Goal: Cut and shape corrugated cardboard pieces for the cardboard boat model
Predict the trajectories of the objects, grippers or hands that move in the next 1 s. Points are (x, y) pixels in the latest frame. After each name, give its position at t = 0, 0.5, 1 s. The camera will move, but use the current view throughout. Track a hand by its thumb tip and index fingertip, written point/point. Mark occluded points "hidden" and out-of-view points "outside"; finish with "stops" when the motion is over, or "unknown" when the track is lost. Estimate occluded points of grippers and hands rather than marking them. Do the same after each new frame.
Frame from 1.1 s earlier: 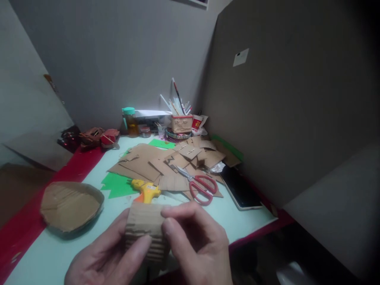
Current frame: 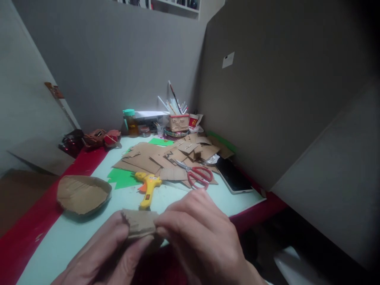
small folded corrugated cardboard piece: (141, 228) (153, 193) (146, 131)
right hand: (163, 225)/(155, 228) (177, 193)/(166, 206) (164, 124)/(158, 125)

